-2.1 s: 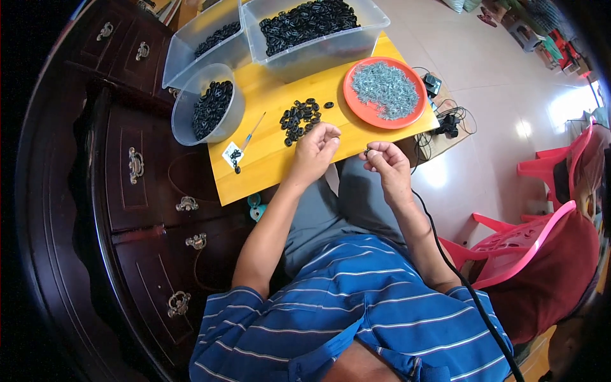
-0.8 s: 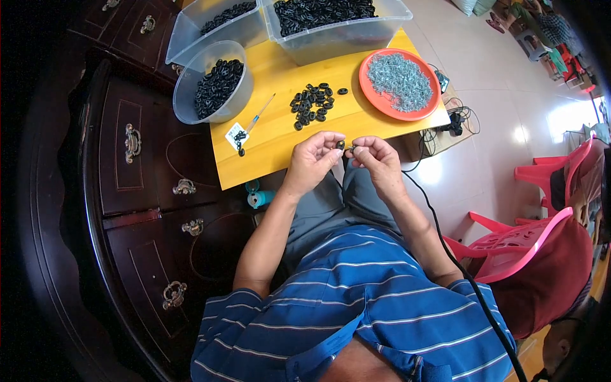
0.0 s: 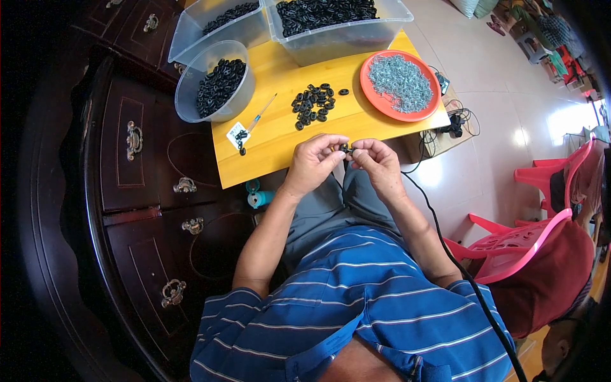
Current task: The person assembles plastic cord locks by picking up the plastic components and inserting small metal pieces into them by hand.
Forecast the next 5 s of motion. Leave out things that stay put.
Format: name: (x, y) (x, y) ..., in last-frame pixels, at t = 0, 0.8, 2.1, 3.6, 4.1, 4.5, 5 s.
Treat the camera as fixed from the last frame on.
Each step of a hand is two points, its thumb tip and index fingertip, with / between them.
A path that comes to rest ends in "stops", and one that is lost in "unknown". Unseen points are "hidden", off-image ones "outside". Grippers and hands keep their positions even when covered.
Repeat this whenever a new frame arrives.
left hand: (343, 155)/(347, 142) (343, 156)/(347, 142) (350, 167)/(352, 148) (351, 157)/(352, 145) (350, 157)/(350, 148) (348, 159)/(348, 150) (347, 162)/(348, 151)

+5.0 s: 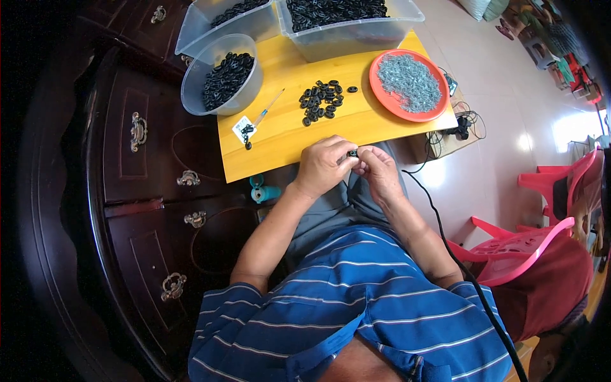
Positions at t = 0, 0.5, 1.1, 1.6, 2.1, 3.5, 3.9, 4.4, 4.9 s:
left hand: (353, 160)/(354, 149) (353, 161)/(353, 147) (341, 147)/(343, 142) (253, 43)/(244, 21) (340, 98)/(341, 95) (377, 138)/(377, 135) (389, 103)/(387, 101) (398, 99)/(394, 97) (396, 101)/(393, 98)
right hand: (361, 150)/(360, 157) (360, 149)/(357, 157) (351, 146)/(346, 153) (347, 142)/(344, 147) (346, 137)/(342, 143) (383, 142)/(377, 144) (386, 147)/(383, 148) stops

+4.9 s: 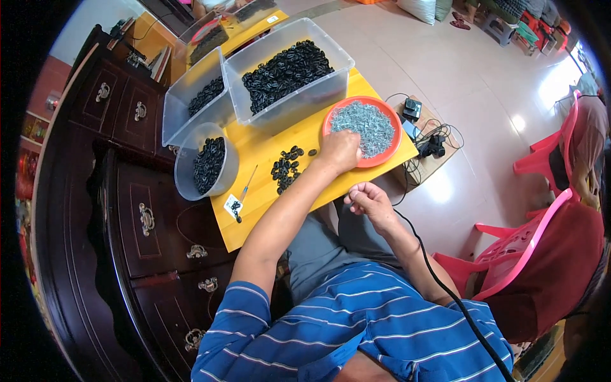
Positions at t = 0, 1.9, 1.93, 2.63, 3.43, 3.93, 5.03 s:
small metal spring: hidden (363, 145) (363, 145) (357, 145) (353, 154) (341, 167) hidden
left hand: (355, 149)/(353, 147) (358, 141)/(360, 142) (358, 142)/(361, 142) (354, 144)/(354, 149) (348, 155)/(348, 156) (338, 168)/(339, 172) (317, 197)/(317, 198)
right hand: (354, 192)/(351, 194) (368, 150)/(361, 150) (368, 148)/(362, 150) (362, 146)/(361, 147) (357, 155)/(355, 159) (346, 166)/(346, 169) (331, 190)/(328, 188)

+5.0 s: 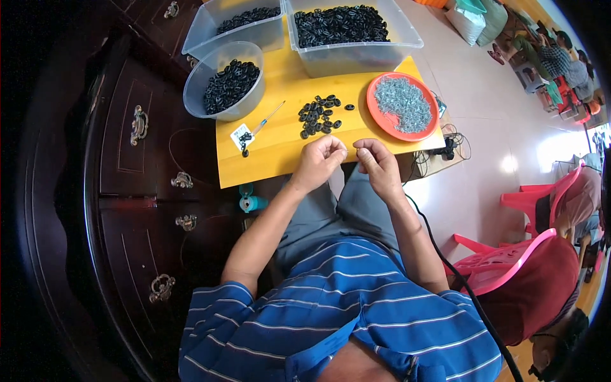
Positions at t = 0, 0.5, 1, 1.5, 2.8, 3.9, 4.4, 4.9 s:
black oval cord lock shell: (305, 135) (305, 135) (305, 135) (305, 135) (304, 134) (316, 152) (328, 159) (328, 160)
small black cord lock plunger: hidden (349, 155) (347, 155) (346, 156) (344, 156) (337, 158) stops
left hand: (345, 152)/(344, 153) (340, 155)/(340, 156) (340, 156)/(340, 158) (338, 156)/(338, 157) (307, 140)/(302, 134) (316, 154)/(315, 147) (329, 163)/(331, 154) (328, 163)/(329, 155)
right hand: (361, 150)/(357, 147) (351, 156)/(348, 151) (350, 157)/(348, 152) (349, 157)/(347, 153) (348, 156)/(347, 151) (341, 158)/(339, 154) stops

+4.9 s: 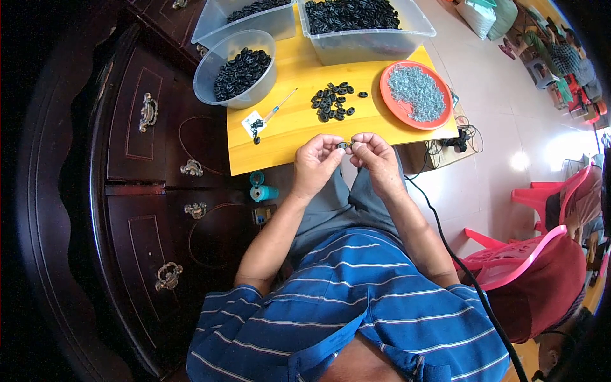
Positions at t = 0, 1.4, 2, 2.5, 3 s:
right hand: (357, 144)/(354, 140) (354, 149)/(351, 146) (349, 152)/(347, 149) stops

